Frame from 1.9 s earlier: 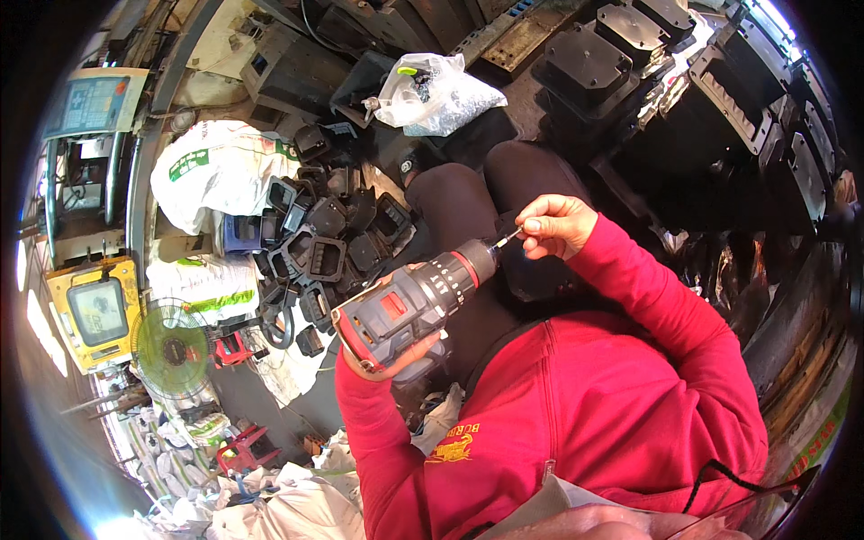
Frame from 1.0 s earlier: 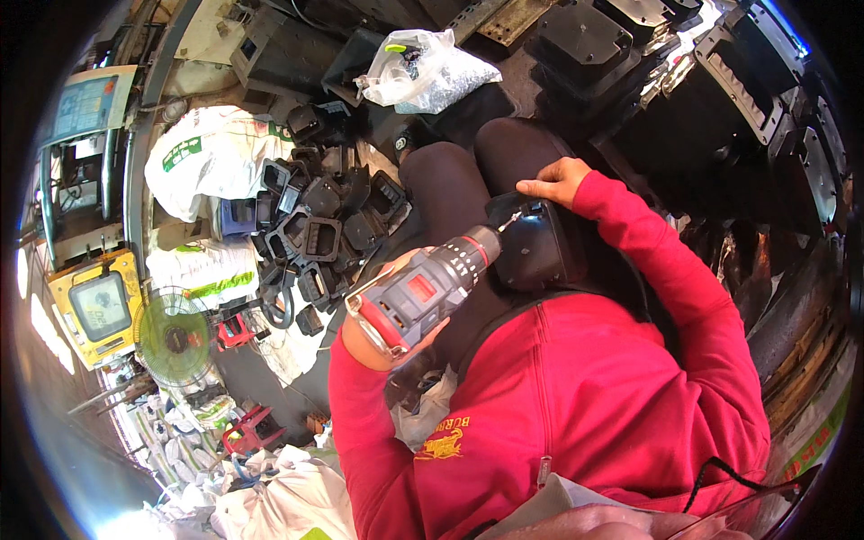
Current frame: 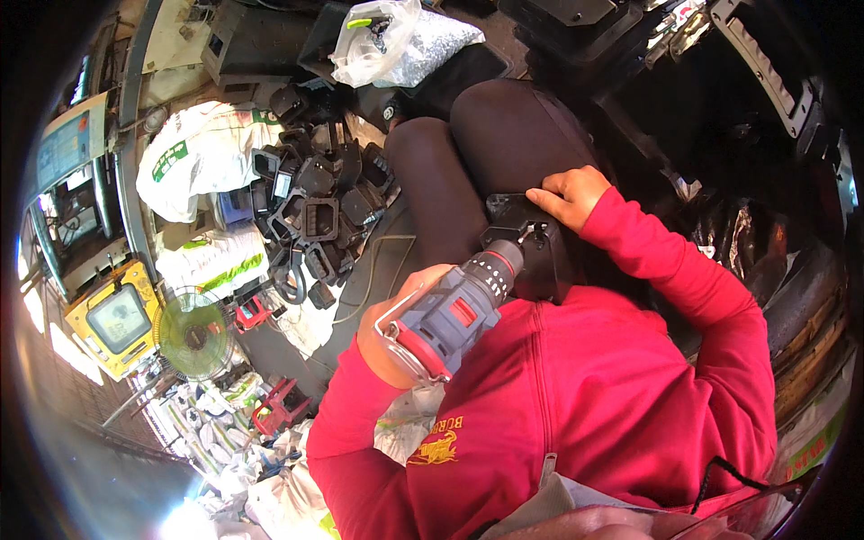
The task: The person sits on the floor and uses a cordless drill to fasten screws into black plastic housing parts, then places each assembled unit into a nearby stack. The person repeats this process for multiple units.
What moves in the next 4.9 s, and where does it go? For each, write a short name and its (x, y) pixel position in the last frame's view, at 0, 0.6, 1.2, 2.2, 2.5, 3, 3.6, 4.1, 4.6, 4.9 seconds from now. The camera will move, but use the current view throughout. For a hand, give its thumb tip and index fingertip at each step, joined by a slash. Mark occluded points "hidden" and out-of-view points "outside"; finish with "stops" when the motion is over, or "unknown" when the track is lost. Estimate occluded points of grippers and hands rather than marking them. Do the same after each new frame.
gray and red cordless drill: (454, 312) (460, 296) (458, 291) (474, 278) stops
black plastic housing: (529, 248) (530, 239) (565, 77) hidden hidden hidden hidden hidden hidden hidden
black plastic housing with ribbed grip: hidden hidden hidden (310, 243) (348, 262) (341, 260) (339, 252) (349, 240) (350, 229) (326, 236)
left hand: (452, 306)/(457, 281) (457, 316)/(456, 265) (500, 314)/(486, 257) (313, 270)/(305, 262) (324, 293)/(301, 267) (302, 286)/(299, 275) (304, 292)/(301, 278) (307, 261)/(298, 245) (310, 247)/(297, 226) (297, 251)/(303, 242)
right hand: (531, 195)/(550, 202) (526, 184)/(545, 191) (628, 100)/(600, 101) (427, 186)/(440, 199) (373, 265)/(380, 246) (381, 279)/(381, 262) (380, 275)/(392, 270) (396, 250)/(398, 259) (403, 232)/(398, 253) (408, 226)/(403, 243)

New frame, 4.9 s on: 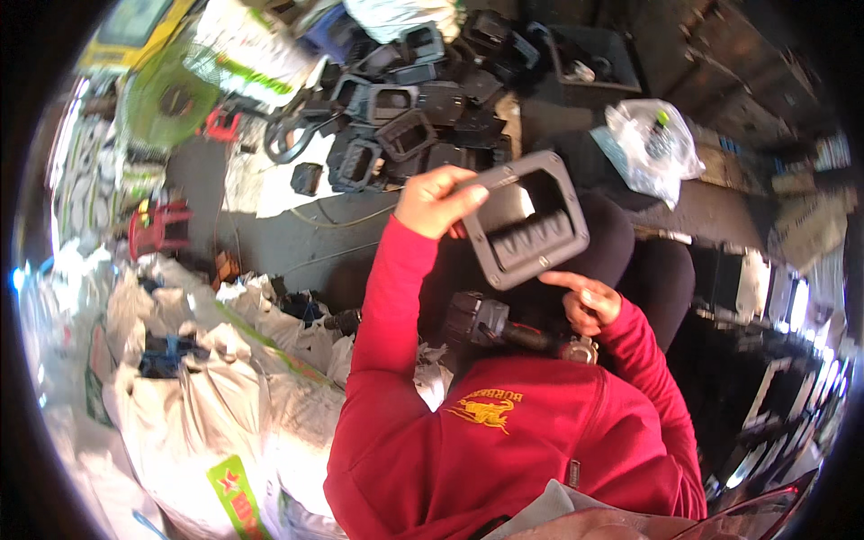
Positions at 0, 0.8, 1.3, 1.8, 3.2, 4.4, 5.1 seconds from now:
black plastic housing: hidden (744, 466) (744, 466) (744, 466) (740, 444) (634, 333) (629, 344)
left hand: (480, 193)/(480, 186) (628, 219)/(643, 203) (638, 210)/(642, 197) (627, 199)/(632, 191) (649, 290)/(656, 280) (632, 303)/(635, 295) (657, 327)/(659, 323)
right hand: (583, 292)/(548, 285) (730, 329)/(725, 312) (800, 417)/(809, 425) (777, 466)/(782, 453) (723, 451)/(766, 446) (642, 354)/(673, 326) (645, 344)/(666, 301)

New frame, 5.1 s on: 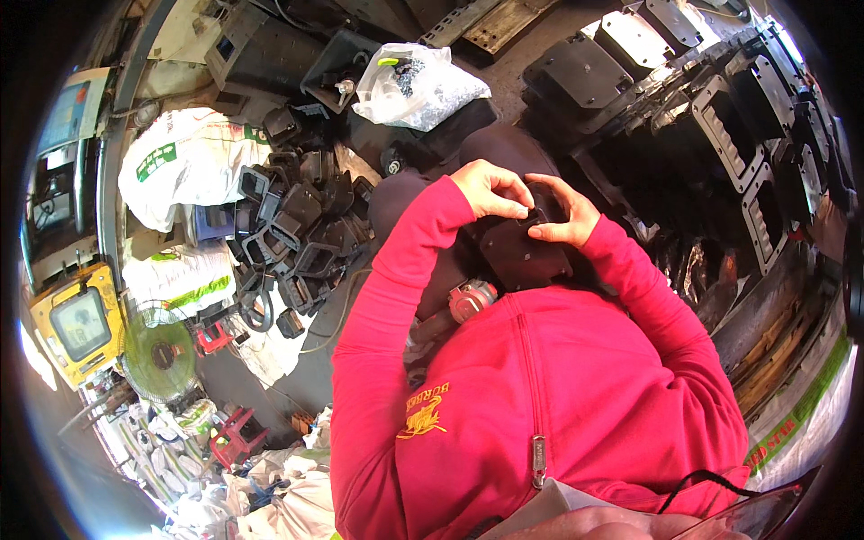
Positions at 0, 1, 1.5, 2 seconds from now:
gray and red cordless drill: (463, 305) (463, 305) (463, 305) (443, 319)
left hand: (523, 214)/(528, 206) (517, 216)/(516, 205) (510, 237)/(505, 194) (450, 328)/(438, 309)
right hand: (532, 236)/(527, 179) (525, 236)/(529, 175) (532, 236)/(532, 173) (538, 240)/(527, 202)

